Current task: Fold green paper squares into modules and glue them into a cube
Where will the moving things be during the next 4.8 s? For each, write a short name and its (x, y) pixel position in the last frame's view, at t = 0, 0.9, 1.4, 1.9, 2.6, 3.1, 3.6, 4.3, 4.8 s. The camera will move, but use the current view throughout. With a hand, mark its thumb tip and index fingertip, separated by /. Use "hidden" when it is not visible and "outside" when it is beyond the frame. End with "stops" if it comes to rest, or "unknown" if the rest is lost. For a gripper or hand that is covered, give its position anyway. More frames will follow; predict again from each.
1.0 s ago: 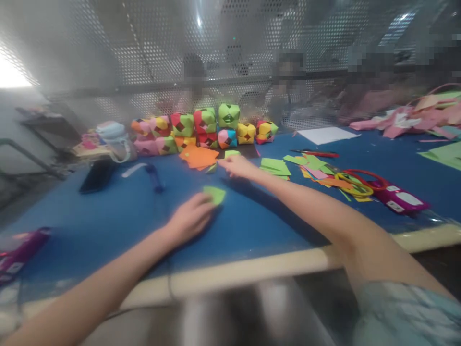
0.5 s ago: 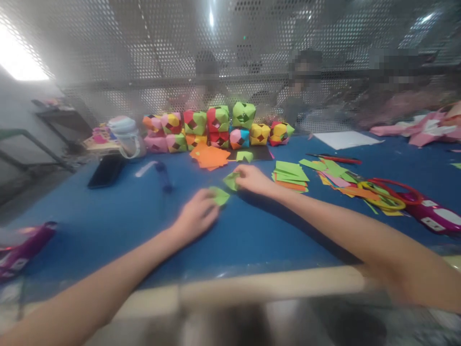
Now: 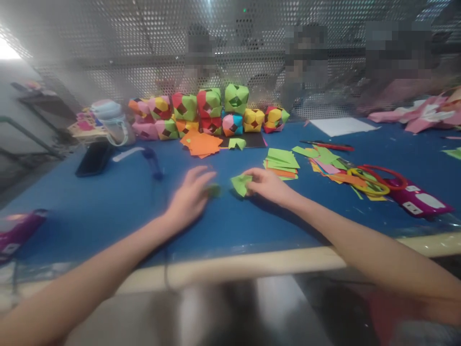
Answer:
green folded paper module: (212, 190) (219, 196) (218, 189) (216, 197) (219, 206) (219, 192) stops
green folded paper module: (241, 185) (246, 186) (238, 185) (242, 198) (241, 198) (235, 189) stops
left hand: (205, 191)/(215, 176) (217, 194)/(219, 183) (210, 192)/(214, 192) (210, 205)/(213, 198) (216, 211)/(221, 202) (221, 197)/(218, 190) (220, 195)/(217, 187) (221, 198)/(223, 186) (220, 196)/(221, 185)
right hand: (246, 187)/(241, 181) (247, 179)/(248, 183) (247, 188)/(238, 190) (248, 205)/(238, 190) (246, 202)/(236, 195) (238, 195)/(231, 184) (238, 192)/(231, 182) (235, 192)/(228, 181) (235, 198)/(226, 179)

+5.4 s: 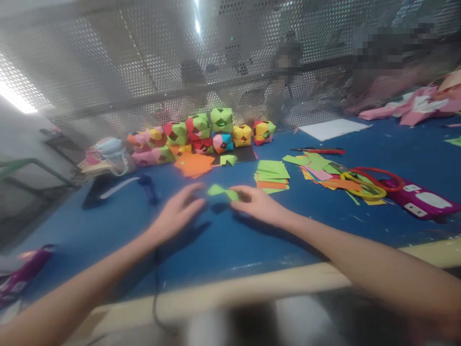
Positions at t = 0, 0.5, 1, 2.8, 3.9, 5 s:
green folded paper module: (215, 190) (232, 183) (235, 183) (234, 180) (242, 196) (242, 198)
green folded paper module: (231, 194) (236, 191) (239, 188) (238, 181) (254, 201) (252, 205)
green joined paper modules: (228, 160) (228, 160) (228, 160) hidden (215, 210) (215, 211)
left hand: (202, 200)/(205, 186) (228, 167)/(235, 170) (231, 167)/(235, 172) unknown
right hand: (231, 205)/(226, 192) (235, 185)/(233, 188) (242, 179)/(237, 184) (243, 187)/(235, 178) (262, 208)/(235, 190) (256, 214)/(236, 189)

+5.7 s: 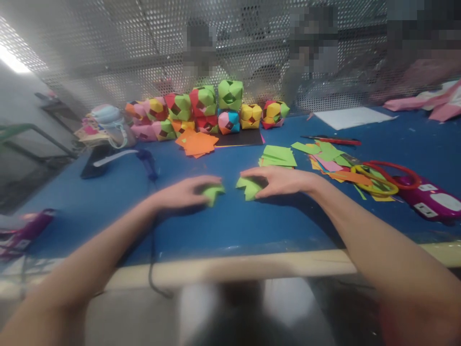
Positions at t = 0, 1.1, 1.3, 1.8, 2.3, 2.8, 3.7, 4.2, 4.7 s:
green folded paper module: (243, 183) (227, 168) (227, 168) (228, 170) (229, 171) (229, 172) (230, 174) (226, 171) (224, 170)
green folded paper module: (251, 191) (231, 181) (231, 180) (231, 182) (231, 183) (231, 183) (232, 183) (228, 181) (228, 185)
green joined paper modules: (212, 194) (206, 177) (207, 176) (208, 178) (210, 181) (212, 181) (215, 182) (212, 179) (210, 182)
left hand: (210, 200)/(221, 184) (208, 188)/(209, 164) (209, 187)/(208, 165) (209, 190)/(210, 169) (212, 188)/(212, 171) (215, 187)/(213, 171) (220, 191)/(215, 174) (216, 189)/(212, 166) (214, 196)/(212, 168)
right hand: (256, 197)/(237, 177) (230, 189)/(226, 163) (231, 189)/(227, 165) (230, 191)/(227, 166) (230, 192)/(226, 168) (231, 191)/(227, 169) (229, 193)/(227, 170) (232, 185)/(225, 167) (231, 195)/(223, 169)

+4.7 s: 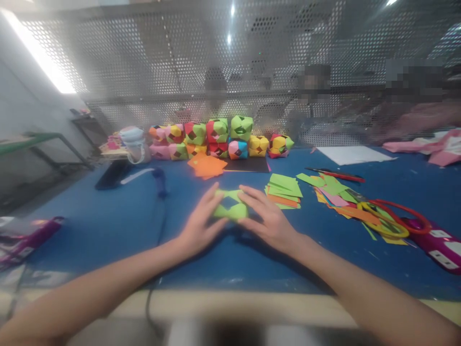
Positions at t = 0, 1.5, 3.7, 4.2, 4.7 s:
green folded paper module: (235, 195) (231, 204) (207, 183) stops
green folded paper module: (238, 210) (233, 212) (208, 189) stops
green joined paper modules: (221, 206) (222, 210) (198, 187) stops
right hand: (241, 221)/(235, 194) (234, 219)/(229, 202) (268, 179)/(277, 199) (263, 185)/(265, 191) (270, 174)/(279, 191)

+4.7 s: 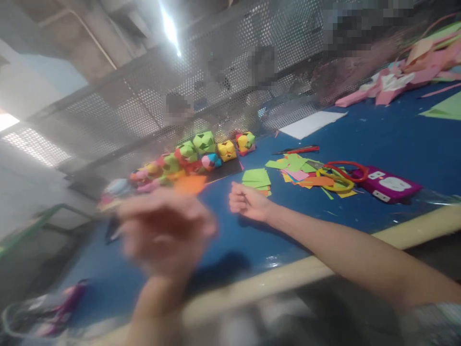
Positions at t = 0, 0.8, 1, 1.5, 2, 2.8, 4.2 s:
green paper square: (255, 177) (255, 177) (255, 177) (252, 189) (251, 188) (247, 196) (241, 224)
right hand: (229, 184)/(239, 195) (250, 183)/(249, 181) (251, 191)/(251, 190) (254, 192)/(250, 184) (256, 190)/(256, 188) (257, 198)/(253, 201) (252, 215)/(250, 220)

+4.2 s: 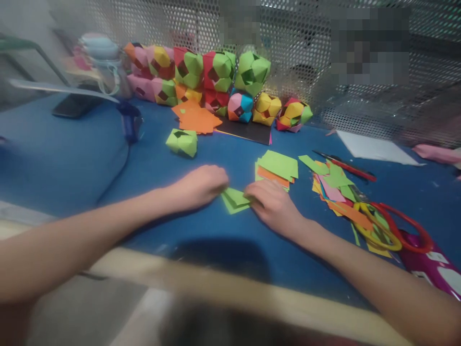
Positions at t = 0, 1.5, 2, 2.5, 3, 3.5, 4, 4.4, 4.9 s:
green paper square: (235, 199) (242, 192) (241, 203) (239, 207) (238, 207) (237, 207) (238, 208) (243, 208) (241, 212)
left hand: (220, 186)/(221, 194) (227, 182)/(226, 187) (222, 189)/(225, 194) (219, 191)/(224, 196) (220, 191)/(224, 197) (223, 193)/(223, 199) (232, 200)/(224, 196) (231, 200)/(230, 191) (235, 200)/(235, 202)
right hand: (251, 196)/(244, 201) (254, 193)/(247, 186) (254, 197)/(250, 200) (254, 204)/(246, 206) (254, 208)/(245, 211) (251, 211)/(245, 213) (250, 211)/(244, 213) (265, 202)/(255, 202) (249, 200)/(240, 202)

